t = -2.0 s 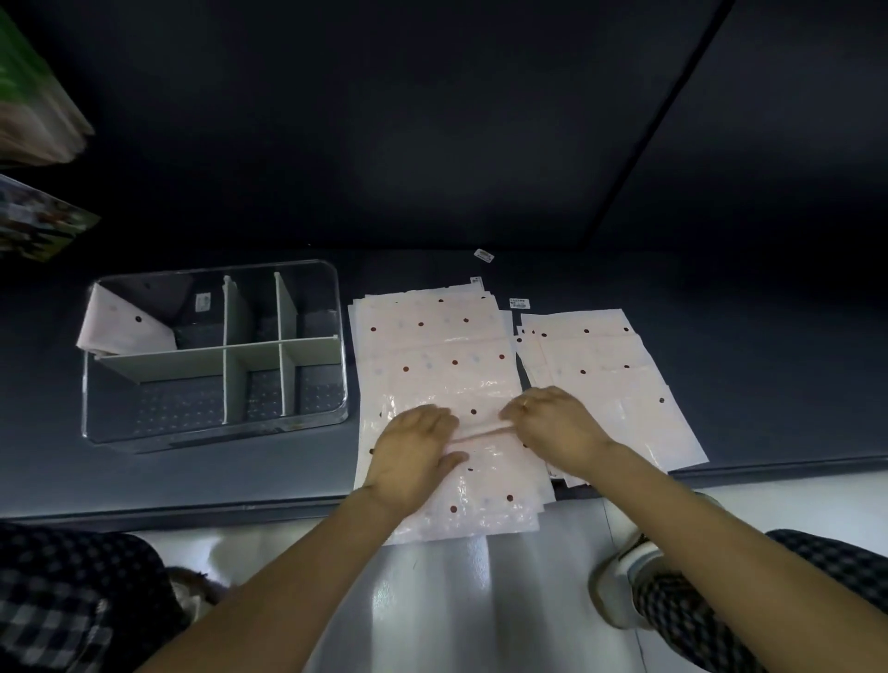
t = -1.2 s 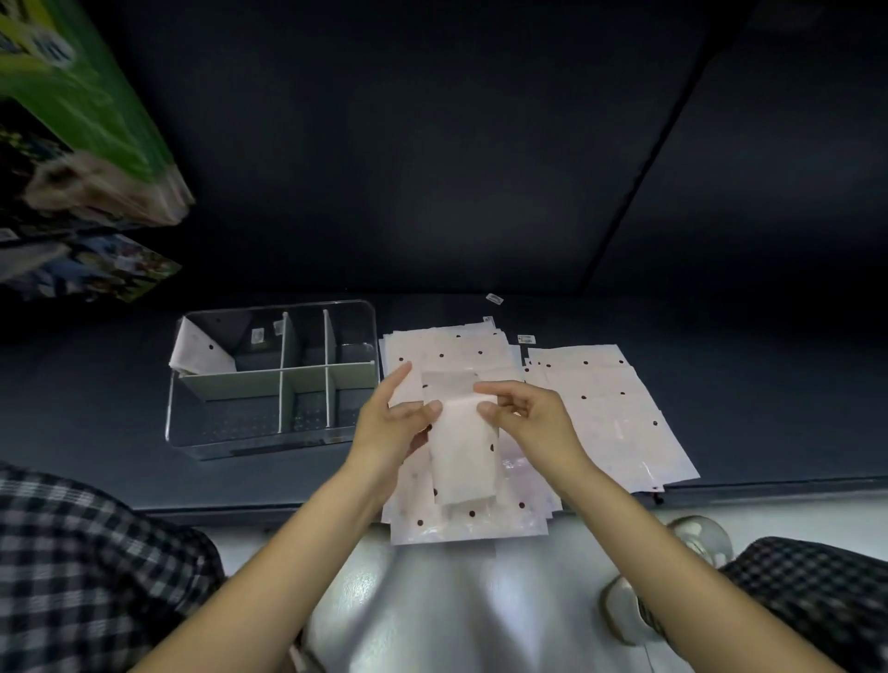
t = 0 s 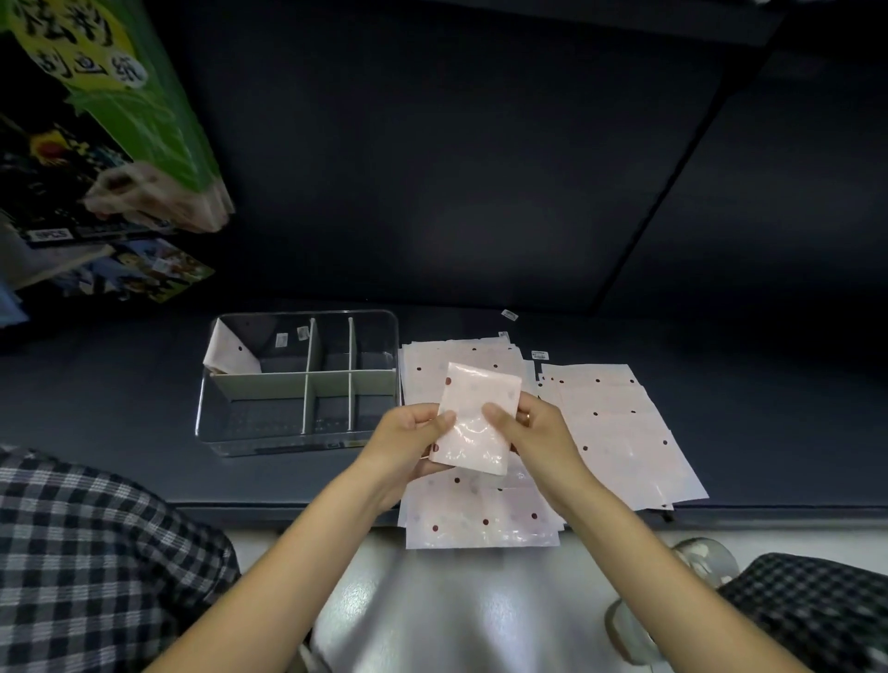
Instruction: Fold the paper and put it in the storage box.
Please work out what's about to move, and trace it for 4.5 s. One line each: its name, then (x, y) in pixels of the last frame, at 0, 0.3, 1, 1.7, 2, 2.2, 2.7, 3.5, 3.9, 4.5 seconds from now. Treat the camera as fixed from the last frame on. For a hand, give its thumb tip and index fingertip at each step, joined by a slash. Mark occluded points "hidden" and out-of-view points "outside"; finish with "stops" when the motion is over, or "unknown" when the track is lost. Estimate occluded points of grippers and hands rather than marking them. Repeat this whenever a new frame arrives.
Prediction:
pink polka-dot bag: (476, 418) (429, 402) (273, 336) (246, 344) (229, 344) (230, 343) (263, 349) stops
pink polka-dot bag: hidden (478, 426) (478, 426) (478, 426) (478, 426) (478, 426) (478, 426) (477, 459) (487, 419) (484, 456)
left hand: (452, 415)/(467, 415) (410, 384)/(420, 394) (232, 372)/(230, 352) (227, 364)/(217, 335) (231, 373)/(214, 339) (230, 374)/(213, 338) (392, 443)/(400, 418) (439, 466)/(439, 465) (474, 442)/(463, 412) (451, 501)/(457, 446)
right hand: (485, 405)/(478, 399) (448, 379)/(445, 386) (281, 317)/(287, 322) (229, 347)/(255, 347) (218, 336)/(221, 356) (219, 335)/(224, 354) (441, 425)/(441, 403) (517, 478)/(525, 486) (500, 368)/(501, 373) (527, 492)/(524, 460)

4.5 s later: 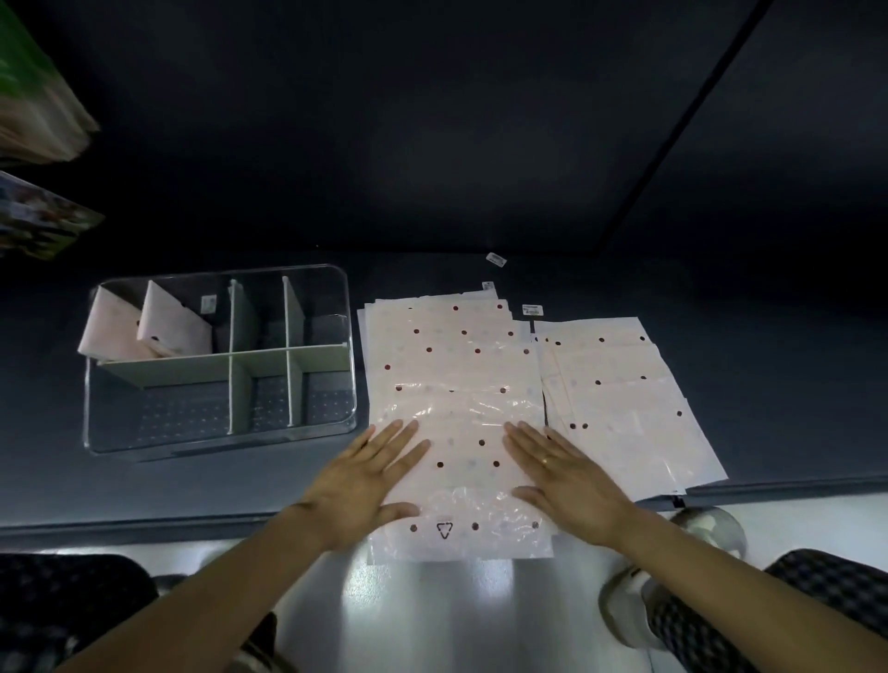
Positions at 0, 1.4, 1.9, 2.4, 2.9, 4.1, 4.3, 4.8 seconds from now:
pink polka-dot bag: (465, 437) (455, 402) (460, 415) (458, 397) (430, 415) (379, 460) (359, 448) (297, 382)
left hand: (421, 507)/(429, 435) (476, 483)/(459, 418) (471, 480)/(461, 421) (431, 413)/(437, 418) (367, 424)/(375, 421) (362, 413)/(374, 425) (323, 387)/(340, 396) (232, 377)/(227, 381)
right hand: (515, 487)/(512, 443) (501, 373)/(500, 342) (459, 416)/(468, 393) (439, 404)/(437, 381) (454, 428)/(433, 415) (369, 423)/(365, 432) (384, 420)/(384, 440) (320, 360)/(323, 368)

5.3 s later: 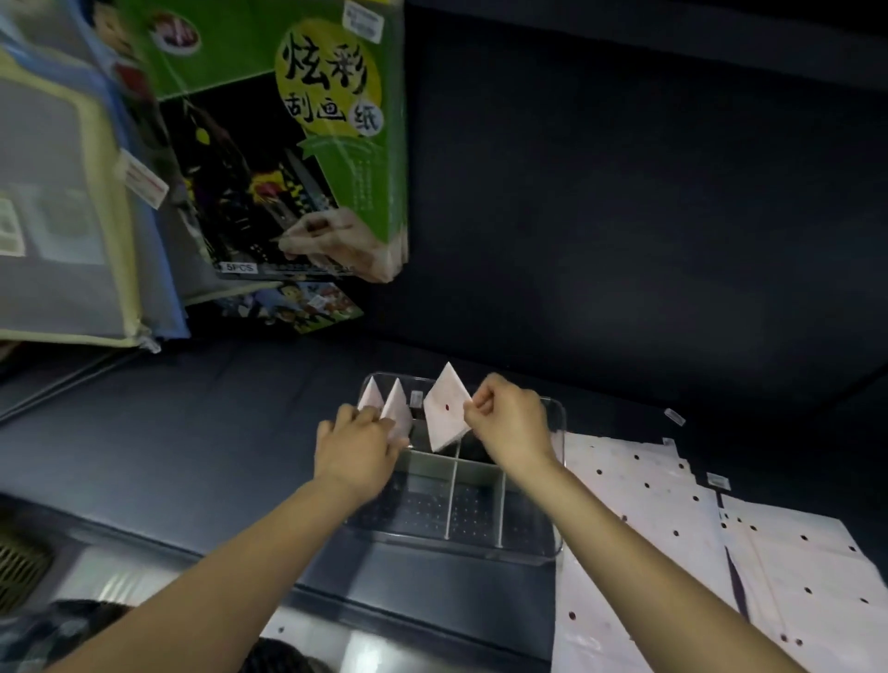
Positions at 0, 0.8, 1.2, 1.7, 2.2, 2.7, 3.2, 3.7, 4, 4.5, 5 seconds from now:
pink polka-dot bag: (448, 408) (387, 406) (401, 412) stops
pink polka-dot bag: (638, 562) (638, 562) (638, 562) (638, 562) (636, 628) (653, 619) (646, 583) (627, 579) (637, 585) (634, 583) (642, 604)
left hand: (400, 431)/(395, 417) (394, 465)/(358, 406) (512, 460)/(501, 413) outside/(616, 639) outside/(626, 642) outside/(630, 668) (620, 567)/(595, 522) outside/(634, 632) outside/(636, 625) outside/(609, 640) (628, 660)/(622, 608)
right hand: (470, 403)/(474, 408) (379, 405)/(388, 425) (534, 458)/(532, 458) outside/(691, 650) outside (758, 653)/(745, 660) (713, 548)/(709, 543) (695, 536)/(696, 521) outside/(659, 643) outside (744, 655)/(729, 656)

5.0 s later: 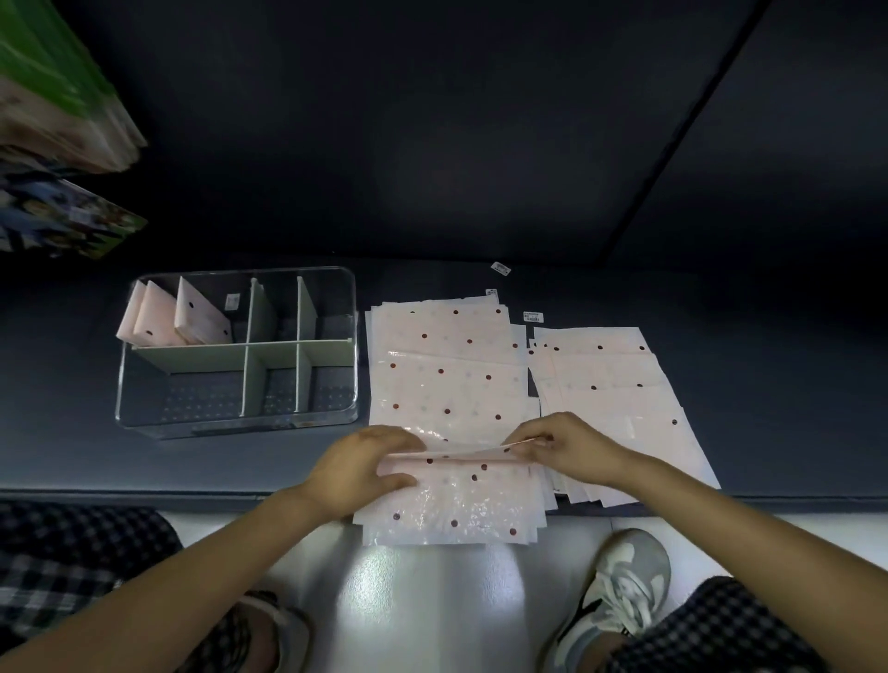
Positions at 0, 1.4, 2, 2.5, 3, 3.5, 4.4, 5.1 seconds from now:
pink polka-dot bag: (455, 433) (450, 434) (456, 419) (466, 428) (461, 453) (448, 425) (438, 423) (440, 409)
left hand: (417, 475)/(420, 438) (470, 475)/(455, 416) (474, 478)/(473, 425) (469, 471)/(464, 432) (423, 476)/(437, 465) (426, 445)/(423, 458) (456, 477)/(443, 417) (398, 410)/(437, 382)
right hand: (511, 447)/(501, 451) (467, 407)/(464, 377) (484, 414)/(491, 377) (487, 418)/(490, 405) (485, 461)/(482, 474) (470, 434)/(489, 450) (460, 418)/(478, 421) (433, 422)/(439, 406)

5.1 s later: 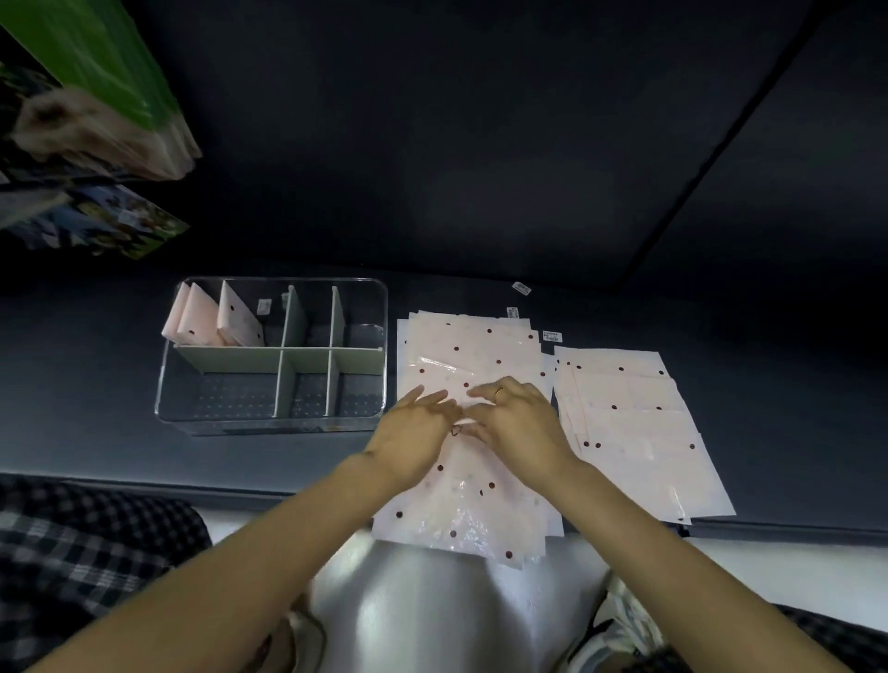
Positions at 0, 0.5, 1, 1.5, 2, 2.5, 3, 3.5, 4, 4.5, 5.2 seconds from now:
pink polka-dot bag: (461, 420) (340, 357) (275, 291) (236, 303) (255, 319) stops
pink polka-dot bag: hidden (467, 448) (467, 448) (467, 448) (467, 448) (467, 448) (476, 443) (488, 402) (473, 399) (477, 404) (473, 407)
left hand: (424, 419)/(462, 393) (294, 386)/(278, 387) (217, 337)/(219, 320) (191, 329)/(196, 313) (281, 353)/(287, 345) (399, 528)/(418, 461) (426, 513)/(433, 464) (461, 453)/(466, 403) (468, 484)/(470, 432) (434, 490)/(439, 436) (437, 452)/(437, 409)
right hand: (459, 432)/(465, 416) (348, 326)/(348, 344) (267, 270)/(278, 281) (212, 304)/(220, 322) (363, 371)/(355, 356) (507, 532)/(508, 503) (527, 462)/(532, 474) (535, 383)/(531, 392) (525, 393)/(532, 376) (532, 496)/(532, 450) (523, 435)/(513, 429)

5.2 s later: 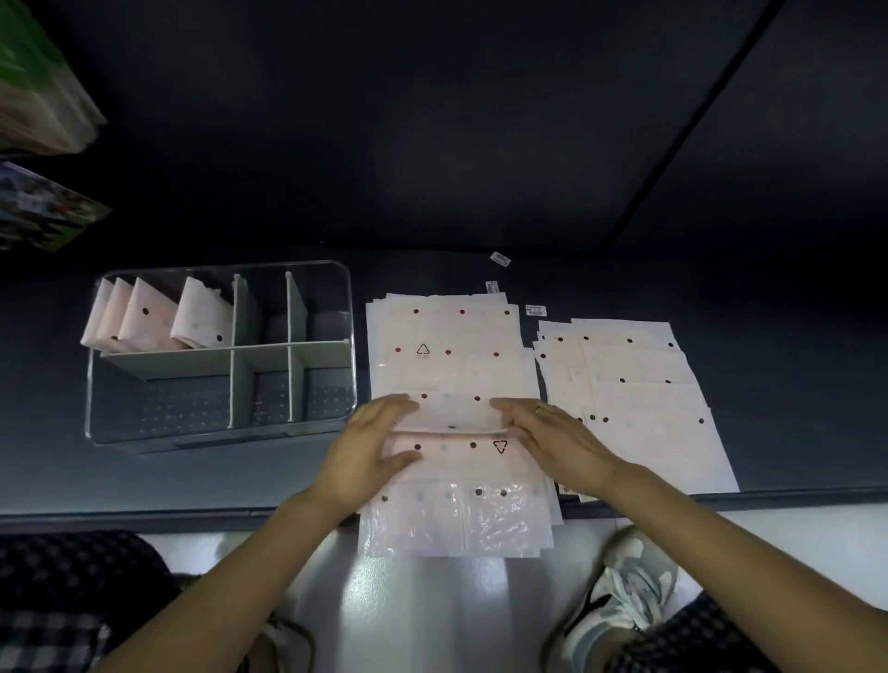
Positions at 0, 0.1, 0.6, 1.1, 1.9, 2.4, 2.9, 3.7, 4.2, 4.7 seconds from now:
pink polka-dot bag: (455, 395) (455, 403) (468, 423) (474, 417) (465, 421) (469, 425) (478, 436) (442, 443) (440, 438) (430, 448)
left hand: (419, 450)/(416, 402) (412, 450)/(411, 408) (403, 438)/(390, 456) (431, 433)/(410, 392) (483, 479)/(470, 413) (477, 489)/(482, 426) (488, 483)/(479, 435) (438, 471)/(424, 458) (464, 510)/(443, 433) (434, 504)/(429, 430)
right hand: (511, 425)/(500, 417) (516, 431)/(504, 432) (524, 429)/(527, 423) (537, 400)/(556, 419) (463, 429)/(462, 390) (496, 448)/(518, 395) (546, 456)/(542, 467) (465, 452)/(486, 471) (463, 443)/(481, 467) (430, 506)/(423, 469)

